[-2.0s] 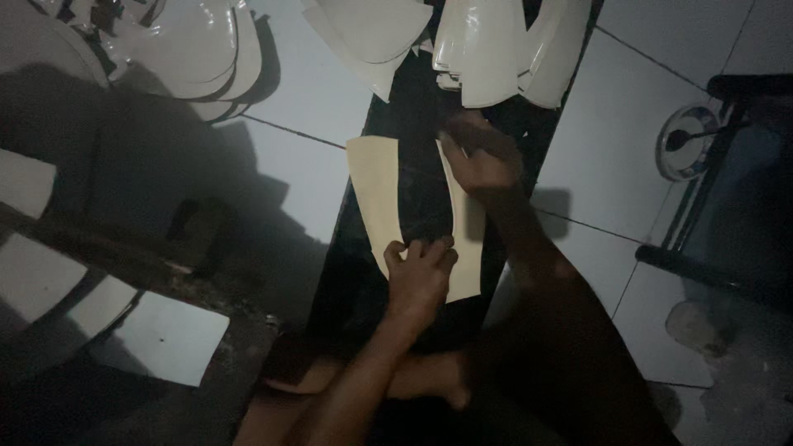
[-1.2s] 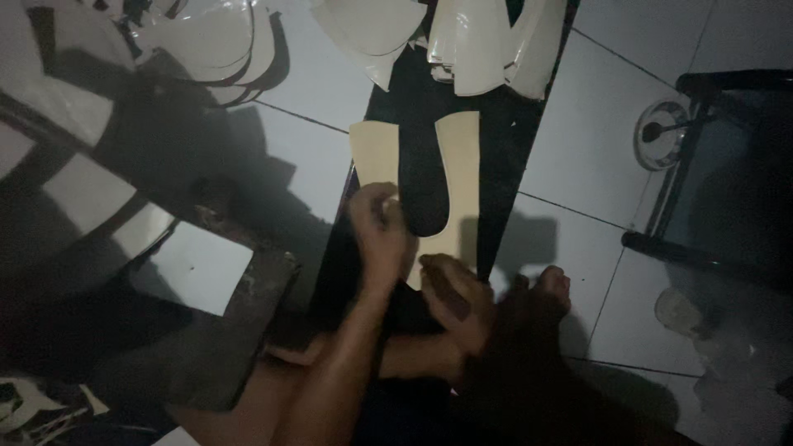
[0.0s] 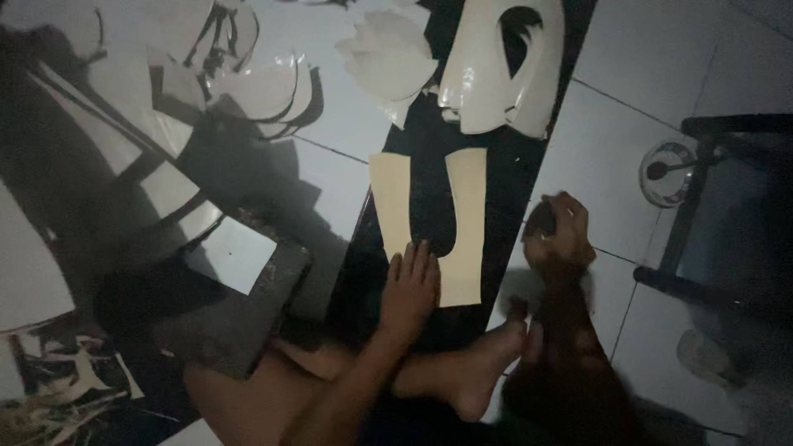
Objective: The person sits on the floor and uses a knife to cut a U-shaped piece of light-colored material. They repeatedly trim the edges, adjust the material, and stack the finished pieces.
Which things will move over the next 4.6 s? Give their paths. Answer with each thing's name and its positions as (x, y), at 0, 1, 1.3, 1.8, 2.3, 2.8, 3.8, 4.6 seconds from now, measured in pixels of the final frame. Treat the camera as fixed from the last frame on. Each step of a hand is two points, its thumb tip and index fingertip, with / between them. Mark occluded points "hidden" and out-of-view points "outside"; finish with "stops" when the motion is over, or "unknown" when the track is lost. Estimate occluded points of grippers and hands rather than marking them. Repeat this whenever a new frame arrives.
cream U-shaped shoe upper piece: (455, 266) (482, 293) (458, 271) (595, 199) outside outside outside outside
dark cobbler's hammer: (543, 225) (652, 269) stops
left hand: (437, 278)/(432, 247) (432, 276)/(426, 249) (399, 229)/(394, 211) (440, 247)/(442, 197) (607, 195)/(574, 97) (745, 257)/(704, 92) (619, 55)/outside (579, 135)/(593, 66)
right hand: (537, 215)/(546, 196) (538, 255)/(529, 219) (491, 244)/(482, 228) (666, 182)/(653, 154) outside outside (764, 43)/(781, 7) (623, 89)/(679, 34)

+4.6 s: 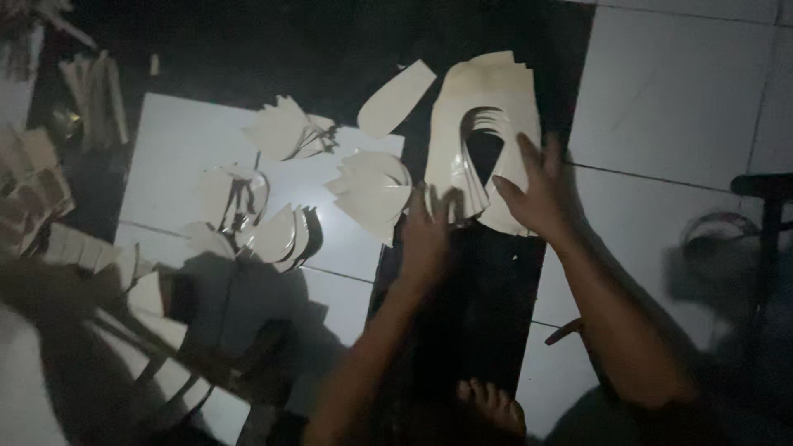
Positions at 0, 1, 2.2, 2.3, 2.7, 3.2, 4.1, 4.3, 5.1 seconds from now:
cream U-shaped shoe upper piece: (486, 94) (492, 196) stops
cream U-shaped shoe upper piece: hidden outside (96, 361) (117, 383) outside (390, 286) (380, 292) stops
left hand: (465, 231)/(448, 186) outside (64, 406)/(56, 409) (78, 420)/(66, 424) outside (355, 329)/(341, 301) (428, 340)/(430, 322) (461, 316)/(459, 296) (460, 318)/(470, 303)
right hand: (498, 185)/(524, 136) (451, 260)/(451, 243) (401, 264)/(399, 250) (345, 290)/(333, 262) (252, 393)/(223, 358) (441, 271)/(451, 250) (486, 313)/(488, 303) (480, 297)/(480, 292) (501, 306)/(483, 299)

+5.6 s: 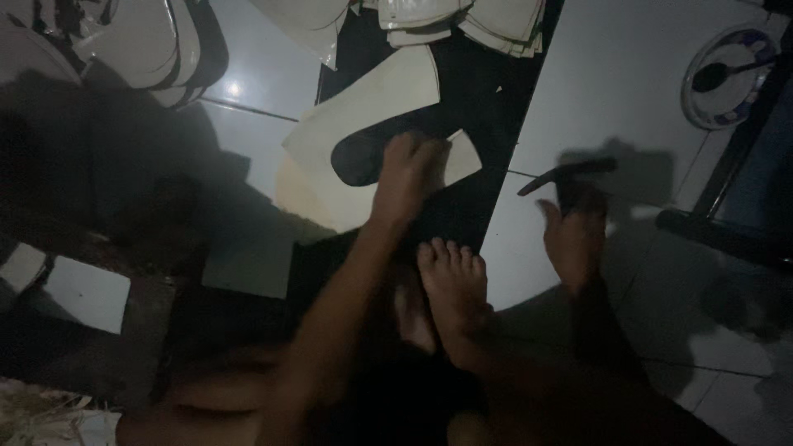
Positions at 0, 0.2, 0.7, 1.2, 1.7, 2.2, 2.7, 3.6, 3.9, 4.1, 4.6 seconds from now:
cream U-shaped shoe upper piece: (316, 173) (323, 177) (320, 176) (324, 176) (325, 178) (325, 180) (327, 182) (338, 173) stops
dark cobbler's hammer: (570, 181) (561, 171) (509, 139) (500, 141) (484, 147) (472, 156) (459, 167) (471, 167) (468, 166) (469, 166) (464, 171)
left hand: (440, 164)/(443, 145) (443, 158)/(454, 140) (442, 157)/(450, 139) (436, 157)/(441, 146) (434, 163)/(437, 150) (415, 174)/(419, 162) (419, 174)/(419, 165) (432, 175)/(434, 162) (430, 176)/(435, 161) (429, 176)/(431, 162) (411, 192)/(412, 180)
right hand: (541, 202)/(560, 188) (537, 191)/(541, 190) (485, 144)/(491, 135) (482, 147)/(484, 139) (464, 161)/(457, 139) (460, 170)/(452, 145) (451, 182)/(444, 157) (462, 176)/(451, 149) (462, 174)/(453, 146) (460, 178)/(448, 149) (454, 183)/(446, 155)

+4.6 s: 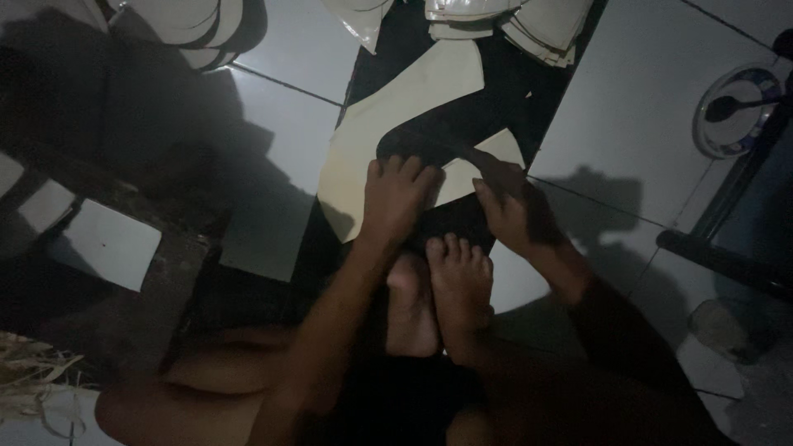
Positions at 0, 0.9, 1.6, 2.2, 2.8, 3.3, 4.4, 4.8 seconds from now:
cream U-shaped shoe upper piece: (357, 164) (350, 163) (346, 163) (372, 185) (386, 201) stops
dark cobbler's hammer: (493, 170) (473, 190) (464, 191) (495, 172) (514, 169) (445, 177) (440, 182) (436, 189)
left hand: (430, 187)/(433, 176) (417, 188)/(418, 177) (411, 192)/(416, 181) (444, 177)/(438, 168) (348, 165)/(324, 145) (401, 193)/(399, 171) (403, 193)/(402, 180) (404, 195)/(407, 185)
right hand: (477, 182)/(472, 154) (462, 198)/(457, 174) (450, 202)/(438, 170) (487, 187)/(473, 160) (491, 174)/(483, 158) (439, 193)/(428, 163) (427, 198)/(426, 176) (428, 201)/(417, 168)

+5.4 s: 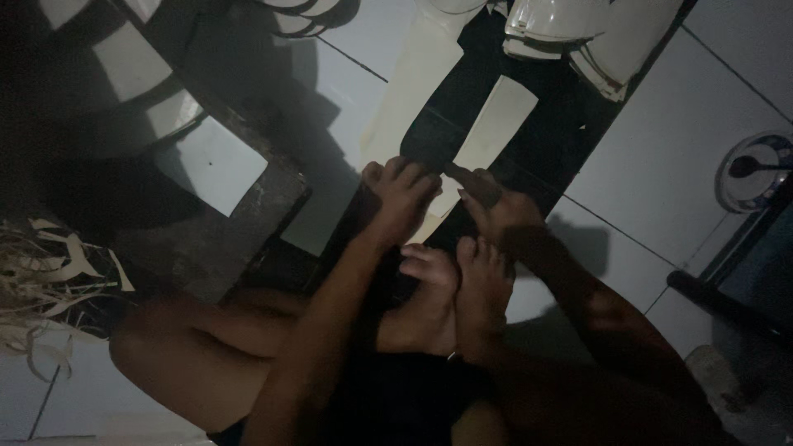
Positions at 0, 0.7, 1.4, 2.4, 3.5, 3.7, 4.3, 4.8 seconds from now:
cream U-shaped shoe upper piece: (428, 198) (423, 202) (432, 202) (478, 209) (472, 209) stops
dark cobbler's hammer: (475, 186) (467, 199) (488, 189) (523, 201) (507, 208) (500, 216) (501, 212) (497, 222)
left hand: (437, 194)/(440, 185) (428, 196)/(426, 185) (438, 190)/(429, 180) (460, 204)/(470, 201) (455, 209)/(463, 202) (455, 209)/(465, 202) (458, 208)/(456, 196) (460, 211)/(455, 194)
right hand: (464, 198)/(457, 170) (470, 224)/(454, 192) (476, 214)/(471, 186) (512, 216)/(510, 170) (494, 214)/(492, 190) (487, 222)/(484, 193) stops

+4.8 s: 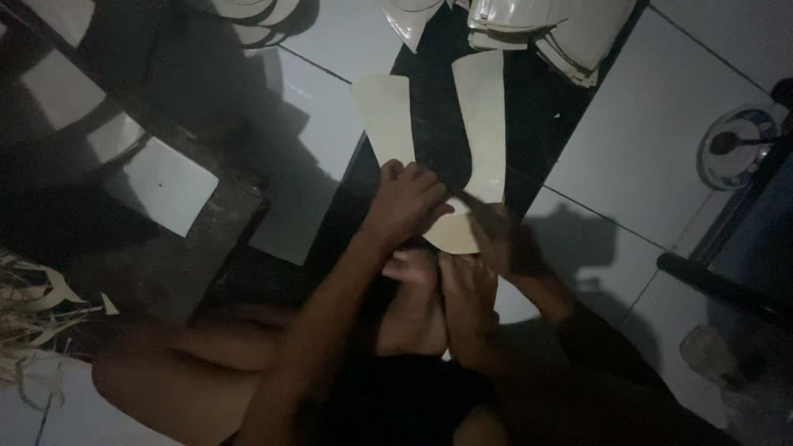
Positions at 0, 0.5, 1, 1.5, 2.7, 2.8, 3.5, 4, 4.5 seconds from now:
cream U-shaped shoe upper piece: (456, 211) (454, 205) (473, 151) (472, 154) (471, 153) (472, 154) (468, 154) stops
dark cobbler's hammer: (486, 218) (507, 169) (496, 179) (480, 190) (476, 191) (479, 187) (470, 194) (468, 194) (460, 196)
left hand: (447, 210)/(442, 193) (423, 214)/(425, 206) (444, 187)/(442, 176) (438, 193)/(444, 182) (432, 194)/(435, 184) (431, 194)/(431, 178) (432, 193)/(428, 183) (420, 196)/(428, 190) (416, 197)/(415, 186)
right hand: (474, 220)/(470, 189) (485, 183)/(495, 156) (478, 189)/(473, 163) (473, 200)/(464, 169) (468, 202)/(462, 176) (468, 203)/(465, 178) (460, 205)/(453, 177) (461, 201)/(452, 176) (453, 209)/(449, 187)

